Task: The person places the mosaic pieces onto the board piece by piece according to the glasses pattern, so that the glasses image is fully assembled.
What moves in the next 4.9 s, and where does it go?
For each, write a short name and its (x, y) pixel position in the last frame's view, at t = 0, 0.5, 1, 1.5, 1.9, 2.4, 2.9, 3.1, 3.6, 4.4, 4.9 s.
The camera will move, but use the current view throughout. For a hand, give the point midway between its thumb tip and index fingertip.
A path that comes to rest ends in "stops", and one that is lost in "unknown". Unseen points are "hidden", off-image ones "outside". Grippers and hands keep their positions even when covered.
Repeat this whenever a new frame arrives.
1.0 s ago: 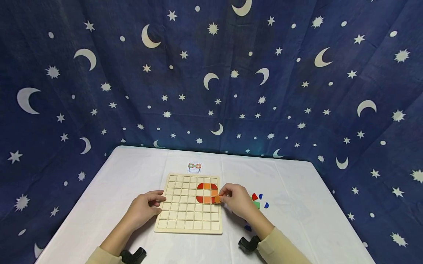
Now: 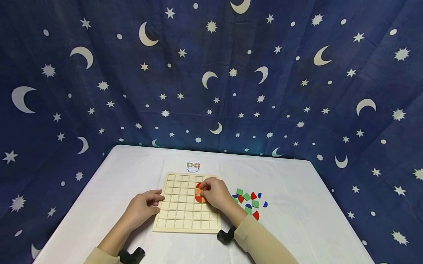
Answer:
blue semicircle tile: (266, 205) (266, 205) (266, 205) (266, 204) (265, 204) (261, 203) (229, 205) (218, 207) (212, 206) stops
right hand: (200, 192) (202, 192) (226, 196) (258, 205) (268, 207) (261, 206) (228, 209) (217, 211) (211, 210) (226, 207) (250, 206)

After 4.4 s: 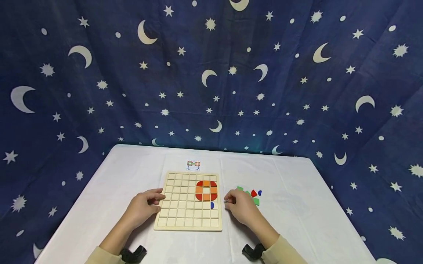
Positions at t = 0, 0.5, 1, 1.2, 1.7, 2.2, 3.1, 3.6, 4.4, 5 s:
blue semicircle tile: (249, 203) (249, 203) (249, 204) (248, 204) (229, 205) (215, 210) (212, 213) stops
right hand: (227, 205) (250, 204) (250, 207) (249, 206) (231, 206) (215, 211) (215, 217) (234, 202) (235, 210) (233, 212)

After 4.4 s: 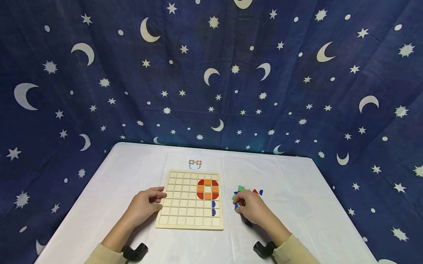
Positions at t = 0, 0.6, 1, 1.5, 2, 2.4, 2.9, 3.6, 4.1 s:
blue semicircle tile: (237, 206) (231, 210) (217, 216) (207, 220) stops
right hand: (236, 209) (234, 211) (220, 216) (208, 221) (207, 224) (209, 224) (213, 220) (244, 210) (249, 213)

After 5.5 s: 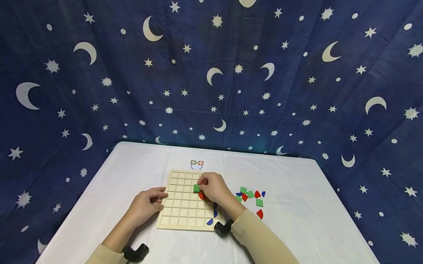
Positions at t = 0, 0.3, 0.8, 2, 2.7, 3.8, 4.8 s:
green square tile: (239, 199) (239, 199) (239, 199) (239, 199) (242, 203) (190, 188) (187, 189)
right hand: (200, 188) (198, 187) (196, 191) (234, 201) (242, 205) (191, 187) (187, 191)

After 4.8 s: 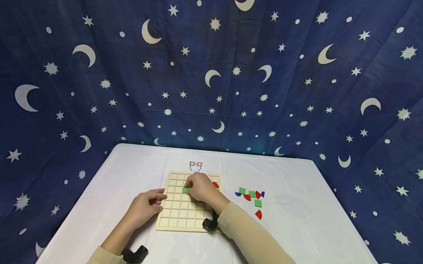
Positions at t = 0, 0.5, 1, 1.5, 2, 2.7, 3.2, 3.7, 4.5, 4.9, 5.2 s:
red quarter-circle tile: (258, 214) (258, 214) (258, 214) (258, 214) (258, 214) (241, 212) (241, 209) (222, 197) (189, 181) stops
right hand: (186, 193) (195, 188) (225, 190) (256, 200) (262, 214) (243, 213) (241, 213) (224, 195) (192, 181) (188, 182) (188, 184)

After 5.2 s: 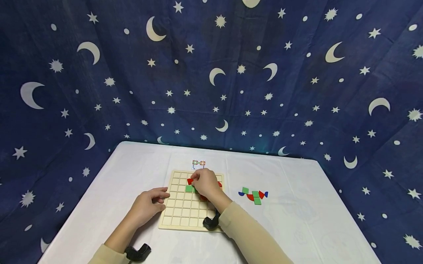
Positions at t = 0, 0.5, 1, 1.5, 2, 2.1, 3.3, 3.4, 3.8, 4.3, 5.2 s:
green square tile: (245, 190) (245, 190) (245, 190) (245, 190) (245, 190) (245, 190) (238, 192) (235, 191) (220, 184) (189, 182) (182, 182)
right hand: (192, 183) (192, 185) (193, 184) (216, 182) (244, 186) (246, 187) (238, 193) (236, 191) (222, 184) (191, 181) (184, 183)

